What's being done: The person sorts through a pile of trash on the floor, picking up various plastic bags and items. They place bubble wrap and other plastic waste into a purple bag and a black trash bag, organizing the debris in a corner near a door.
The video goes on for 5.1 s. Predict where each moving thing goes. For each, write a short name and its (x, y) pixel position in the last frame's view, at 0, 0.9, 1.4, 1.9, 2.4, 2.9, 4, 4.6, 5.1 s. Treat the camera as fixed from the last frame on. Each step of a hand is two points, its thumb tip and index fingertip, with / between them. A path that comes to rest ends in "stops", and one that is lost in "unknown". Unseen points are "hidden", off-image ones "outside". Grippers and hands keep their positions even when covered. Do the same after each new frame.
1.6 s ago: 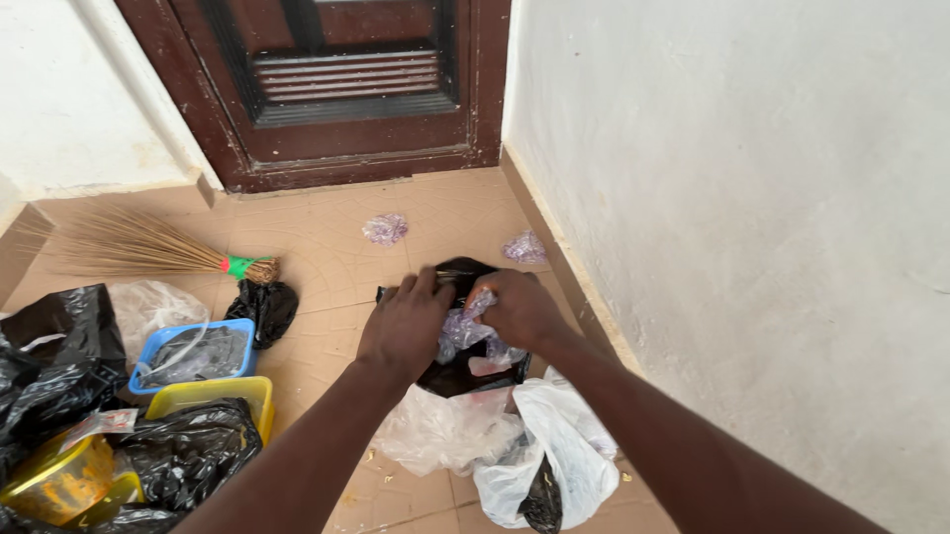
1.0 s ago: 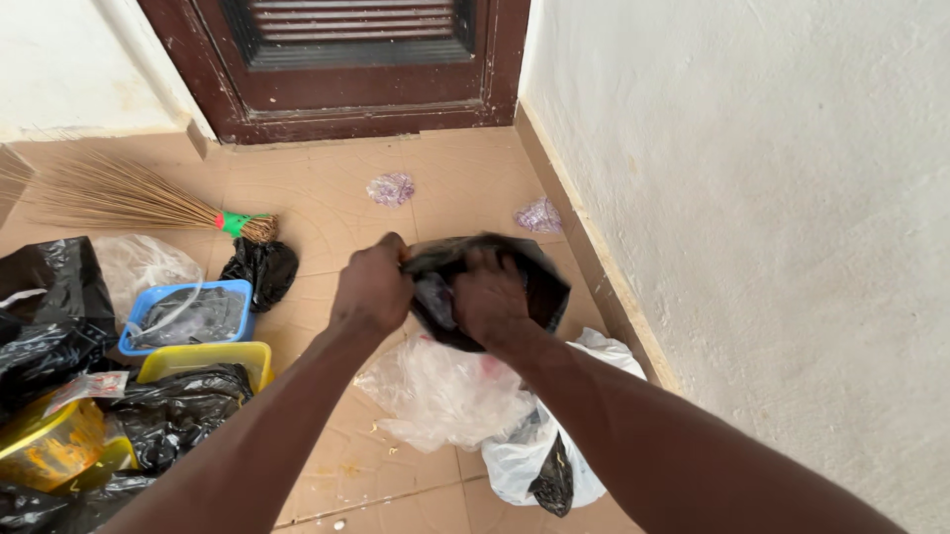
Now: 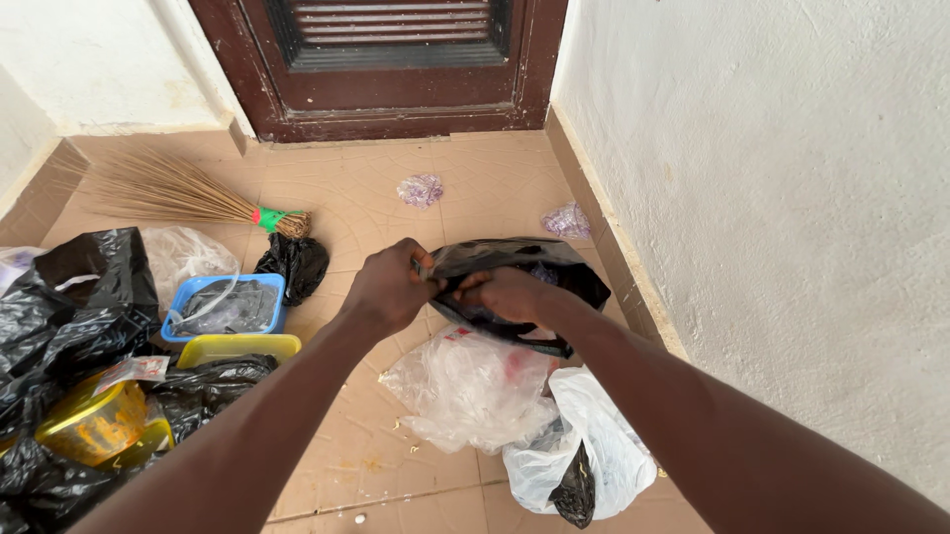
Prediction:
black plastic bag with grey print: (522, 285) (486, 286) stops
black bag holding yellow containers: (148, 423) (148, 423) (148, 423) (157, 459) (234, 462) (320, 431) (365, 430) stops
small crumpled purple wrapper: (420, 190) (420, 190) (420, 190) (420, 190) (420, 190) (420, 190) (420, 190) (419, 192) (394, 201)
left hand: (442, 287)/(424, 269) (149, 401)/(124, 330) outside/(88, 480) outside outside (122, 506)/(100, 490) (196, 260)/(164, 195) (334, 262)/(344, 216) (393, 242)/(347, 180)
right hand: (463, 304)/(459, 304) (178, 346)/(188, 310) (63, 457)/(53, 386) (148, 432)/(192, 383) (272, 441)/(277, 438) (356, 354)/(375, 339) (332, 149)/(362, 152) (422, 218)/(428, 207) (404, 199)/(401, 208)

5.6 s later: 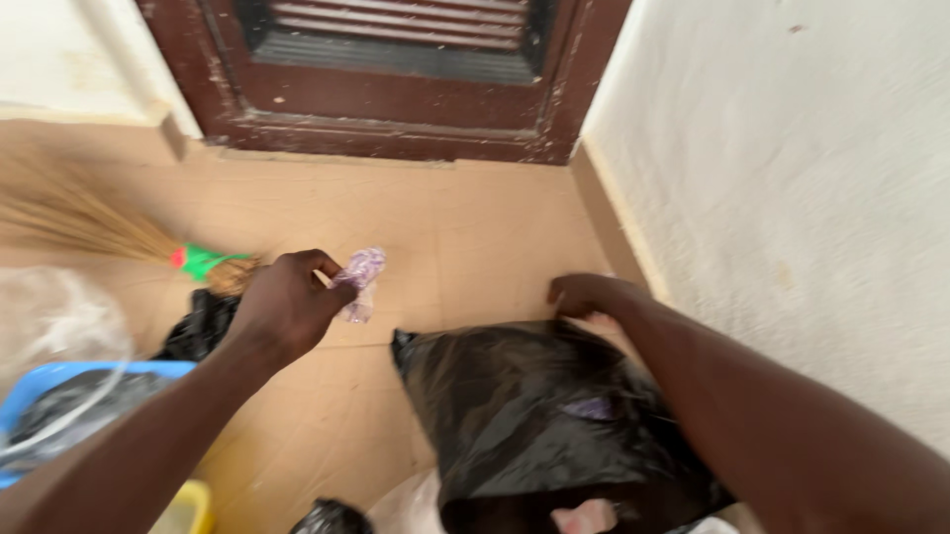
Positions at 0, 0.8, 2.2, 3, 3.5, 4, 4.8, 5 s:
small crumpled purple wrapper: (359, 282) (30, 341) outside outside outside outside outside outside
small crumpled purple wrapper: (519, 298) (87, 351) hidden hidden hidden hidden outside outside
large clear plastic bag: outside outside outside outside outside outside (100, 488) (135, 458)
left hand: (354, 289)/(339, 287) (37, 351)/(49, 331) outside outside outside outside outside outside
right hand: (549, 303)/(562, 308) (181, 270)/(202, 266) outside outside outside outside (100, 488)/(132, 466) outside

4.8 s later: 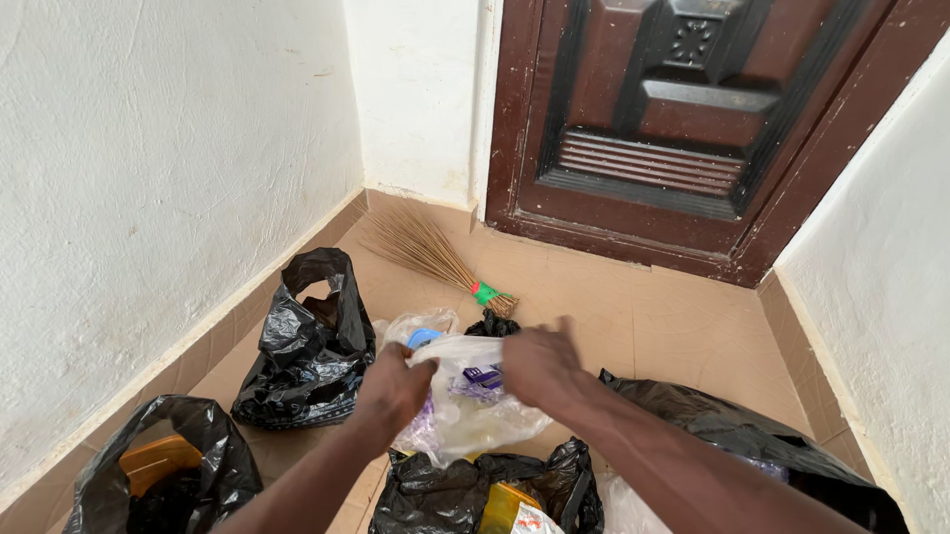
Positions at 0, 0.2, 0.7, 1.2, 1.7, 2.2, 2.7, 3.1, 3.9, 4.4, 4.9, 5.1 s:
black plastic bag with grey print: (750, 438) (750, 438) (750, 438) (750, 438) (750, 438) (750, 438) (774, 475) (787, 467) (688, 461) (687, 438) (668, 392) (679, 391)
small crumpled purple wrapper: (419, 423) (407, 413) (358, 401) (383, 313) (572, 324) hidden hidden hidden hidden hidden hidden hidden
small crumpled purple wrapper: (422, 433) (410, 423) (358, 410) (387, 329) (581, 346) hidden hidden hidden hidden hidden hidden hidden
large clear plastic bag: (472, 398) (478, 392) (448, 395) (448, 362) (446, 376) (447, 413) stops
bunch of purple and white wrappers: (478, 383) (475, 381) (469, 377) (520, 352) (674, 391) (902, 484) (771, 491) (750, 484) (708, 472) (704, 450) (721, 415) (729, 398)
left hand: (429, 367)/(413, 368) (427, 378)/(407, 353) (385, 355)/(376, 325) (405, 277)/(377, 264) (597, 293)/(567, 307) (743, 350)/(694, 358) (669, 424)/(653, 418) (682, 434)/(657, 439) (616, 409)/(572, 400) (597, 420)/(600, 427) (602, 338)/(615, 339) (600, 318)/(574, 333)
right hand: (521, 381)/(523, 380) (464, 399)/(445, 385) (457, 387)/(451, 381) (508, 335)/(501, 320) (628, 334)/(595, 333) (771, 446)/(738, 404) (738, 491)/(724, 450) (674, 457)/(674, 453) (678, 454)/(672, 440) (697, 437)/(697, 413) (666, 422)/(684, 386) (688, 374)/(698, 368)

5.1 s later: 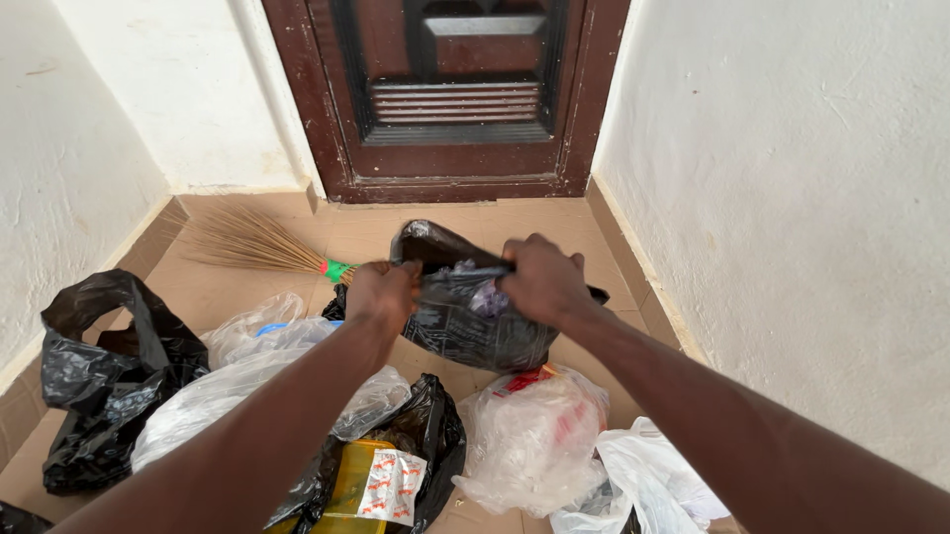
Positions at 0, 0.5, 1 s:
black plastic bag with grey print: (475, 304) (433, 306) (341, 335)
bunch of purple and white wrappers: (487, 298) (422, 231) (375, 241)
left hand: (415, 258)/(403, 279) (409, 269)/(393, 261) (326, 267)/(330, 252)
right hand: (500, 285)/(510, 277) (429, 215)/(432, 212) (402, 332)/(406, 288)

